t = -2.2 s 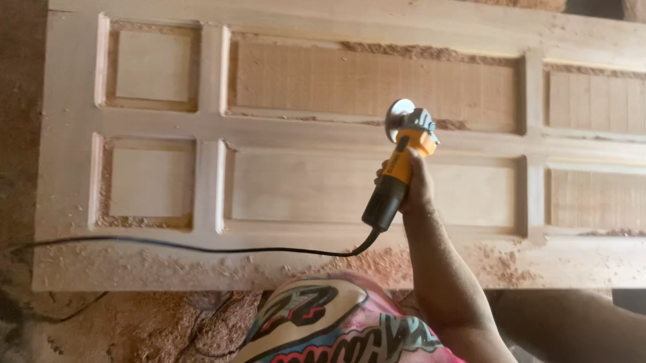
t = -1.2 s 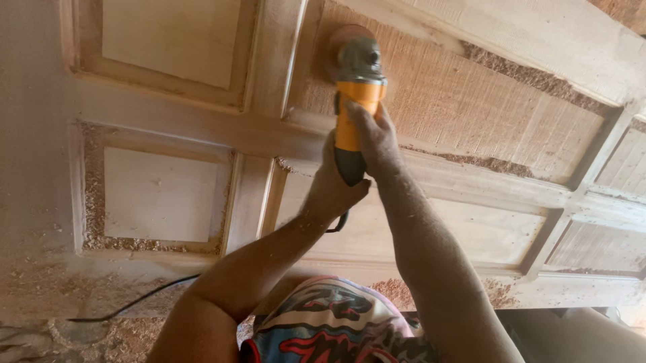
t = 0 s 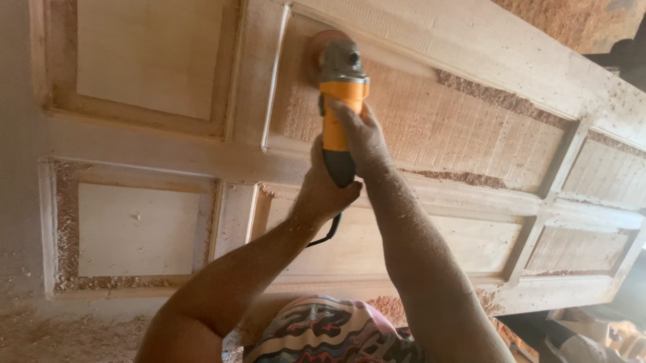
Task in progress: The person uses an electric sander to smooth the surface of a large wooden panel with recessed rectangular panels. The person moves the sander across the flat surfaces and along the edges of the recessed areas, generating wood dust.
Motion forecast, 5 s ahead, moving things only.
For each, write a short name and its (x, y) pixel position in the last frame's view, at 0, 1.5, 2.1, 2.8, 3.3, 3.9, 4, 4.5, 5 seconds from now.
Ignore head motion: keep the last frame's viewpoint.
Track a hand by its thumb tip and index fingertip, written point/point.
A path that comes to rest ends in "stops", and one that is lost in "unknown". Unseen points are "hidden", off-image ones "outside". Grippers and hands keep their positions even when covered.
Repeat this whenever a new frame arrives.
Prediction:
yellow and black corded electric sander: (341, 103) (332, 139) (327, 144) (324, 166) (331, 161) (407, 172) (414, 175) (362, 174) (307, 172)
left hand: (355, 186)/(322, 133) (348, 213)/(316, 162) (346, 222)/(314, 171) (342, 238)/(313, 190) (346, 234)/(315, 185) (396, 239)/(388, 185) (401, 237)/(396, 185) (359, 242)/(344, 190) (319, 242)/(290, 193)
right hand: (341, 104)/(337, 101) (332, 139)/(328, 130) (330, 151)/(328, 144) (332, 170)/(330, 162) (331, 164)/(329, 155) (411, 173)/(400, 168) (421, 175)/(407, 170) (366, 174)/(359, 163) (306, 174)/(304, 163)

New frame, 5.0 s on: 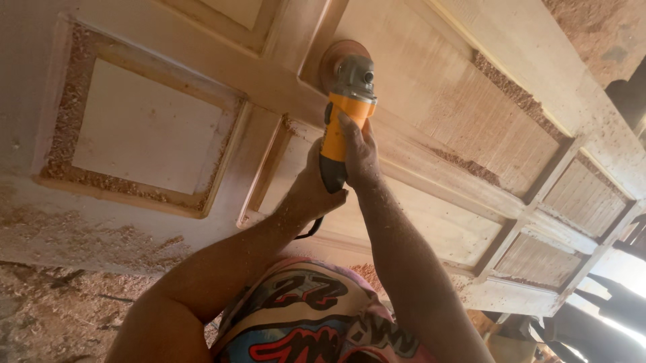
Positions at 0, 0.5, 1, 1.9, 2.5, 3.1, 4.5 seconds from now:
yellow and black corded electric sander: (346, 116) (352, 112) (451, 151) (472, 146) (385, 76) (390, 80) (511, 136)
left hand: (342, 191)/(321, 136) (352, 190)/(329, 136) (424, 206)/(428, 156) (444, 199)/(445, 154) (393, 153)/(370, 103) (403, 157)/(387, 105) (487, 188)/(485, 145)
right hand: (348, 116)/(342, 107) (352, 119)/(349, 110) (455, 149)/(440, 147) (476, 144)/(459, 143) (391, 76)/(381, 72) (401, 86)/(392, 82) (517, 134)/(495, 136)

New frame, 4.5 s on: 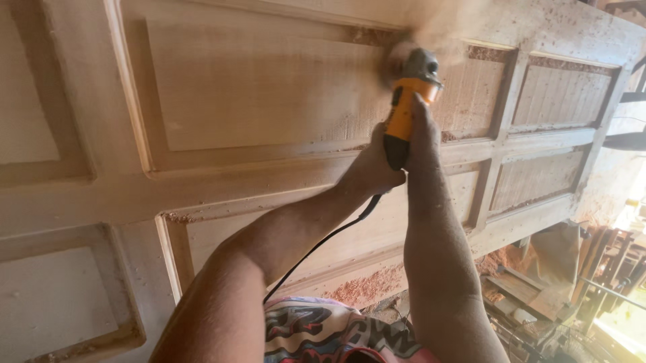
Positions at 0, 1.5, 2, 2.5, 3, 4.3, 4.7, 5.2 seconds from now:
yellow and black corded electric sander: (410, 103) (277, 103) (331, 96) (427, 108) (276, 124) (343, 125) (429, 129) (320, 147)
left hand: (401, 174)/(386, 125) (308, 177)/(273, 130) (353, 170)/(315, 124) (424, 171)/(409, 131) (308, 195)/(276, 154) (367, 192)/(345, 150) (418, 188)/(415, 143) (349, 212)/(319, 167)
right hand: (415, 97)/(402, 102) (281, 103)/(278, 99) (329, 92)/(323, 87) (431, 99)/(416, 102) (273, 124)/(274, 118) (338, 126)/(336, 117) (430, 122)/(416, 123) (317, 147)/(316, 136)

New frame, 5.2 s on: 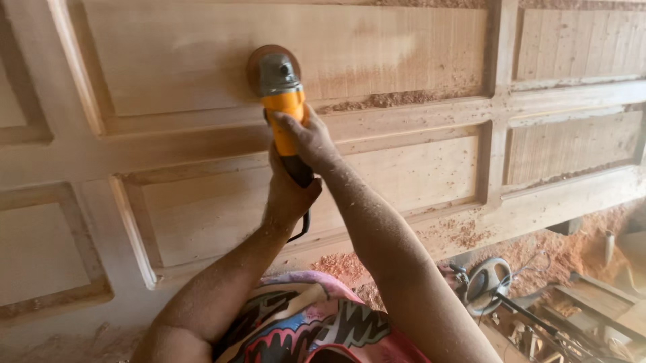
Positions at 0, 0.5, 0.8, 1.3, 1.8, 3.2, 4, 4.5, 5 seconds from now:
yellow and black corded electric sander: (286, 113) (431, 111) (391, 114) (305, 123) (333, 121) (316, 130) (390, 111) (274, 129) (349, 112)
left hand: (318, 179)/(283, 133) (415, 176)/(406, 123) (383, 179)/(379, 123) (314, 198)/(294, 140) (352, 190)/(329, 138) (312, 204)/(302, 144) (387, 187)/(375, 125) (290, 209)/(264, 151) (337, 193)/(329, 138)
right hand: (284, 114)/(290, 106) (431, 105)/(422, 106) (395, 109)/(389, 104) (301, 122)/(308, 114) (331, 118)/(332, 111) (319, 127)/(320, 118) (391, 105)/(386, 105) (277, 126)/(277, 121) (355, 105)/(350, 106)

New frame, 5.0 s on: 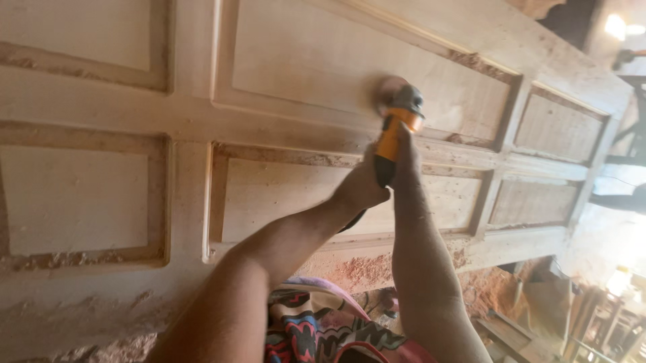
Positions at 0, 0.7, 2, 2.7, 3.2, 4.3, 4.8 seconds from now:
yellow and black corded electric sander: (397, 129) (389, 120) (262, 62) (418, 93) (361, 95) (428, 123) (269, 102)
left hand: (382, 193)/(380, 147) (397, 187)/(382, 140) (297, 136)/(259, 92) (409, 154)/(398, 111) (362, 161)/(348, 119) (420, 179)/(408, 142) (311, 170)/(273, 129)
right hand: (399, 125)/(387, 125) (389, 120)/(383, 118) (268, 59)/(271, 61) (422, 87)/(408, 96) (362, 91)/(353, 99) (429, 117)/(417, 116) (271, 101)/(269, 95)

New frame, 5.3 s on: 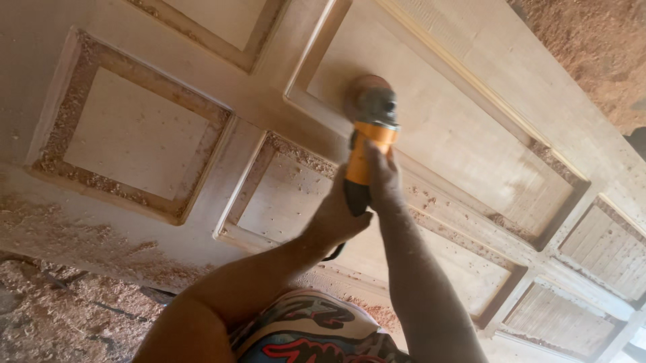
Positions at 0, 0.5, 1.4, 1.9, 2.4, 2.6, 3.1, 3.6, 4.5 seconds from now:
yellow and black corded electric sander: (369, 143) (401, 124) (540, 193) (526, 174) (533, 172) (522, 171) (521, 179) (507, 196) (492, 210)
left hand: (369, 215)/(354, 161) (392, 199)/(381, 146) (515, 237)/(515, 203) (504, 223)/(509, 191) (518, 225)/(518, 196) (517, 227)/(515, 200) (509, 235)/(509, 200) (490, 248)/(495, 208) (462, 261)/(465, 214)
right hand: (373, 143)/(371, 137) (405, 122)/(398, 118) (546, 186)/(526, 180) (525, 169)/(507, 164) (529, 167)/(511, 161) (520, 169)/(503, 164) (520, 176)/(507, 170) (509, 196)/(493, 189) (503, 215)/(488, 207)

